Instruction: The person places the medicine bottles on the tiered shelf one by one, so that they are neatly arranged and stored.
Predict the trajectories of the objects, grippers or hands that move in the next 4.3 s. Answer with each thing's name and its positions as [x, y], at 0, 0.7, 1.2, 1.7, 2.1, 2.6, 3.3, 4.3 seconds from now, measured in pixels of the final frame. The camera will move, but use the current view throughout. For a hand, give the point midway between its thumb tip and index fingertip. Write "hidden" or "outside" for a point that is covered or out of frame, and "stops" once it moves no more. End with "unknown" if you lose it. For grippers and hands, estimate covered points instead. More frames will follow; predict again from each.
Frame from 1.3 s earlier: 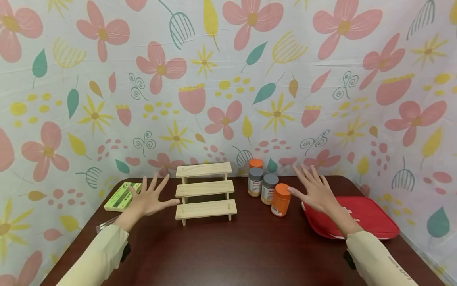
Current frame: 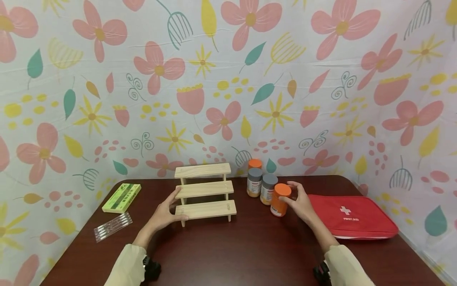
orange medicine bottle: [280, 200] [279, 200] [278, 201] [275, 197] [264, 188] [246, 176] [214, 161] [188, 158]
right hand: [292, 188] [287, 190] [286, 190] [283, 186] [272, 176] [254, 164] [221, 151] [194, 147]

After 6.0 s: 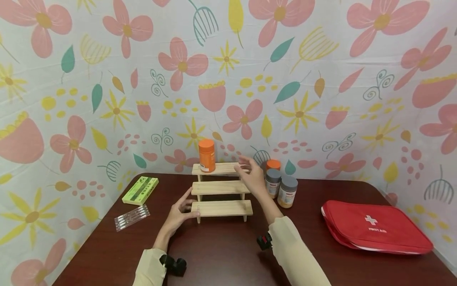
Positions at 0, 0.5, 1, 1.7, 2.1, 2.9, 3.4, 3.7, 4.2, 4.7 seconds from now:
gray-capped medicine bottle: [287, 192] [287, 192] [287, 192] [287, 192] [288, 191] [287, 191] [287, 192] [287, 190] [288, 183] [281, 180]
right hand: [244, 161] [265, 165] [299, 165] [303, 177] [298, 181] [297, 183] [297, 182] [298, 180] [299, 174] [290, 171]

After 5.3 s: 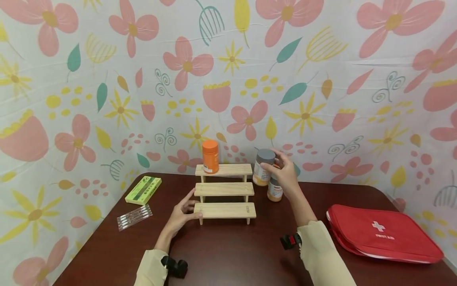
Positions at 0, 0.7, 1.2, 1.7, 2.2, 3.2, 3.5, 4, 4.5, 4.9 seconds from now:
gray-capped medicine bottle: [264, 168] [249, 159] [241, 156] [236, 156] stops
right hand: [274, 156] [258, 147] [248, 144] [244, 145] [243, 146] [247, 154] [250, 157] [261, 158] [276, 161] [286, 165]

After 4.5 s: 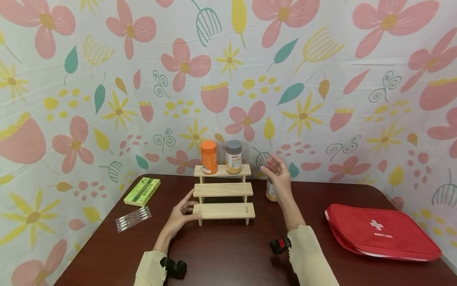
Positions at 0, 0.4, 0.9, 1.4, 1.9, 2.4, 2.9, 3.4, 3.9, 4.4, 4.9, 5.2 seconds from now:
gray-capped medicine bottle: [271, 191] [271, 191] [271, 191] [271, 191] [277, 186] [276, 185] [275, 185] [275, 186] [275, 187] [278, 182] [274, 176] [268, 175]
right hand: [274, 161] [284, 165] [290, 170] [290, 174] [287, 175] [286, 177] [284, 177] [284, 178] [286, 177] [290, 173] [287, 168] [281, 167]

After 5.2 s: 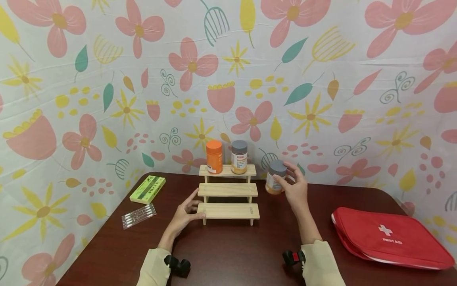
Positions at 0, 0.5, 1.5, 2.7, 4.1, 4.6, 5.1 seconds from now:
gray-capped medicine bottle: [276, 177] [261, 178] [231, 178] [229, 178] [229, 178] [229, 179] [221, 177]
right hand: [287, 168] [270, 168] [239, 170] [238, 169] [237, 167] [235, 168] [228, 166]

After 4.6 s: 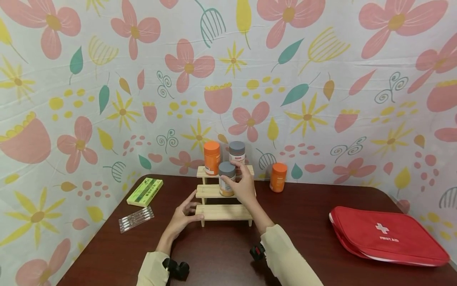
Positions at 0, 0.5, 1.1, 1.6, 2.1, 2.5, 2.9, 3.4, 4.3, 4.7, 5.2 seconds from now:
gray-capped medicine bottle: [227, 180] [219, 178] [213, 179] stops
right hand: [233, 168] [226, 167] [222, 168] [220, 169] [224, 172] [233, 173] [252, 174] [277, 170] [289, 167] stops

